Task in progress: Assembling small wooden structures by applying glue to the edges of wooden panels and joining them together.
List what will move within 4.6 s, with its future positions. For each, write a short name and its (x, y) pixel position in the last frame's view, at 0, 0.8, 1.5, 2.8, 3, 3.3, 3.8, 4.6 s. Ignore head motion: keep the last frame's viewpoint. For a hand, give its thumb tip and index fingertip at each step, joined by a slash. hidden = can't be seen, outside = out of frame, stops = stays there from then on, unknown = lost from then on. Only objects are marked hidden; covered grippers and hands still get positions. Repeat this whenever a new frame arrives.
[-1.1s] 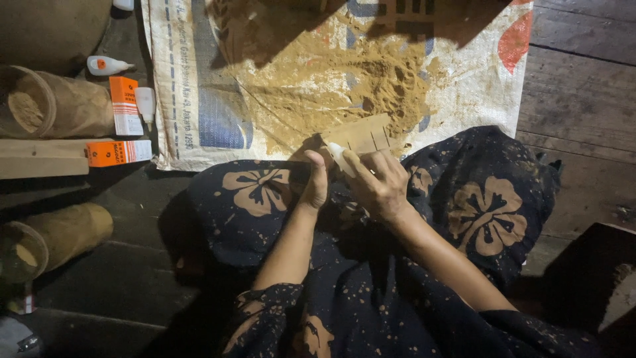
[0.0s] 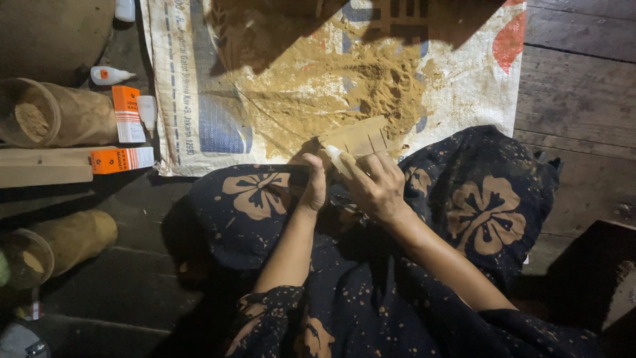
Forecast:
small white glue bottle: (338, 158) (345, 154) (355, 148) (369, 144) (371, 142) (374, 141) (381, 140) (349, 153)
left hand: (311, 150)/(340, 127) (312, 149)/(334, 134) (307, 155)/(330, 136) (308, 153)/(339, 126) (307, 155)/(338, 126) (304, 156)/(335, 128) (304, 157)/(339, 129) (311, 157)/(332, 138)
right hand: (345, 167)/(344, 163) (355, 162)/(351, 159) (366, 158)/(363, 151) (379, 154)/(375, 146) (384, 154)/(378, 143) (387, 152)/(382, 143) (391, 148)/(388, 142) (365, 161)/(360, 158)

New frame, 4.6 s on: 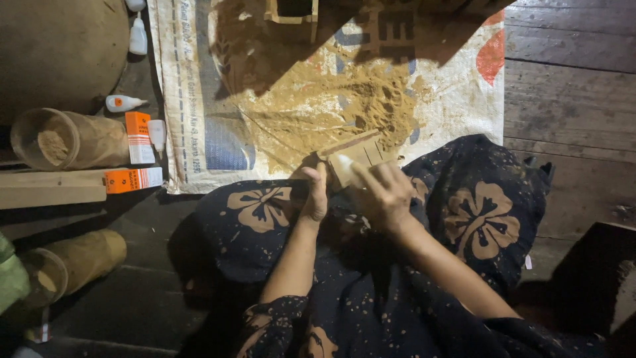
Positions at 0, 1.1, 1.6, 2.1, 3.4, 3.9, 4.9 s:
small grooved wooden box: (353, 158) (351, 159) (303, 142) (288, 121) (206, 91) (218, 74) (285, 95)
small white glue bottle: (347, 167) (336, 168) (446, 102) (442, 101) (448, 110) stops
pile of sawdust: (378, 102) (378, 102) (378, 102) (378, 102) (381, 107) (368, 109) (365, 98)
left hand: (310, 172)/(330, 154) (309, 166)/(323, 154) (303, 156)/(298, 141) (308, 150)/(290, 127) (176, 113)/(177, 108) (186, 96)/(193, 77) (276, 121)/(254, 99)
right hand: (361, 174)/(357, 171) (351, 176)/(350, 172) (445, 107)/(459, 101) (442, 107)/(452, 94) (327, 130)/(332, 105) (316, 102)/(324, 70) (316, 119)/(321, 117)

